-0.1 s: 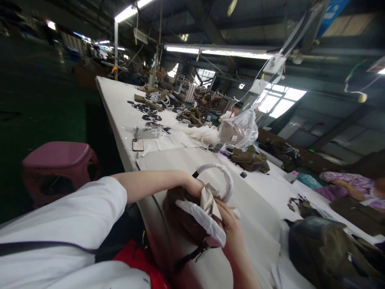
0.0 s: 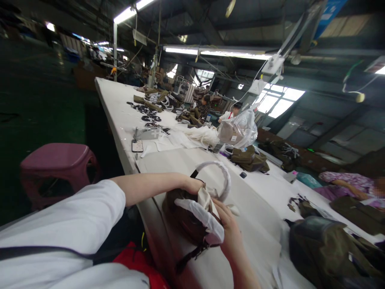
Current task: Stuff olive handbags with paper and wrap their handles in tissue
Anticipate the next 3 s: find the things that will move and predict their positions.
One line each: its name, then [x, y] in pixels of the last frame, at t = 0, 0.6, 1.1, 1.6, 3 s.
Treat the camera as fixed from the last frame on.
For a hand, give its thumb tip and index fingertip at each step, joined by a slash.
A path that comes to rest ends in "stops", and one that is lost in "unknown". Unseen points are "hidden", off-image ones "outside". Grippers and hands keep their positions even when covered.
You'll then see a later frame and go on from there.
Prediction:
olive handbag with tissue-wrapped handles: [190, 218] [190, 218] [191, 216] [193, 219] [196, 225]
beige stuffing paper: [208, 201] [196, 215] [202, 216] [211, 217] hidden
left hand: [207, 201]/[207, 202] [209, 208]/[213, 208] [212, 205]/[216, 207] [212, 224]/[222, 212] [233, 244]/[220, 228]
right hand: [213, 214]/[206, 202] [211, 216]/[207, 213] [214, 225]/[211, 212] [216, 218]/[212, 218] [235, 230]/[228, 244]

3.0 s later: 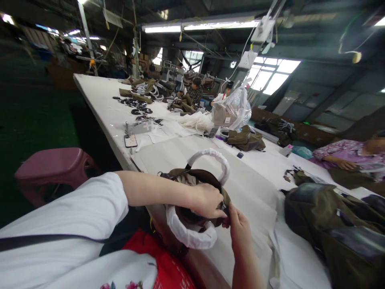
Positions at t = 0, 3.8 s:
olive handbag with tissue-wrapped handles: [194, 205] [206, 198]
left hand: [228, 216]/[216, 205] [191, 172]/[189, 167]
right hand: [230, 204]/[225, 217] [248, 224]/[240, 214]

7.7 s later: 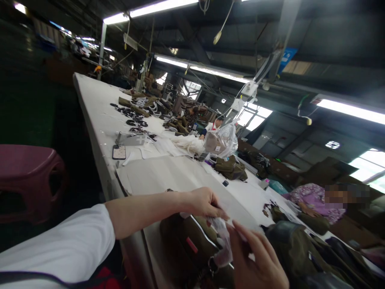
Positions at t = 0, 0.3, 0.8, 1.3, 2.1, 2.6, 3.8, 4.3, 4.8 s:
olive handbag with tissue-wrapped handles: [192, 245] [192, 246] [190, 247] [194, 249] [205, 239] [215, 228] [203, 223] stops
left hand: [230, 219]/[225, 223] [222, 216]/[209, 222] [219, 219]/[212, 229] [224, 223]/[209, 231] [227, 200]/[232, 196] [230, 206]/[232, 188] [196, 206]/[193, 192] [189, 201]/[186, 182] [186, 201]/[181, 183]
right hand: [232, 233]/[233, 224] [226, 215]/[225, 210] [222, 206]/[219, 209] [226, 210]/[224, 219] [254, 272]/[272, 266] outside outside outside outside

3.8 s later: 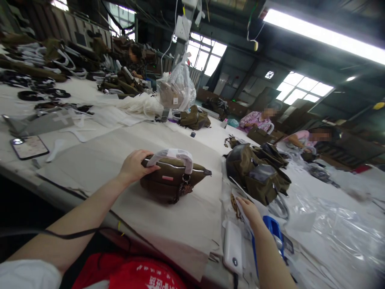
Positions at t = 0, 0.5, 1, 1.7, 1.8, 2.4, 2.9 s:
brown cardboard hang tags: [236, 207] [236, 207] [236, 207] [246, 216] [239, 209] [140, 193] [133, 202]
left hand: [159, 167]/[153, 155] [149, 166]/[140, 149] [146, 168]/[134, 152] [143, 168]/[130, 162] [143, 168]/[135, 169] [136, 182]/[143, 184] [136, 200]/[141, 190]
right hand: [237, 198]/[236, 200] [239, 202]/[240, 200] [244, 207]/[243, 207] [250, 200]/[249, 200] [252, 194]/[250, 193] [150, 189]/[155, 190] [151, 188]/[151, 187]

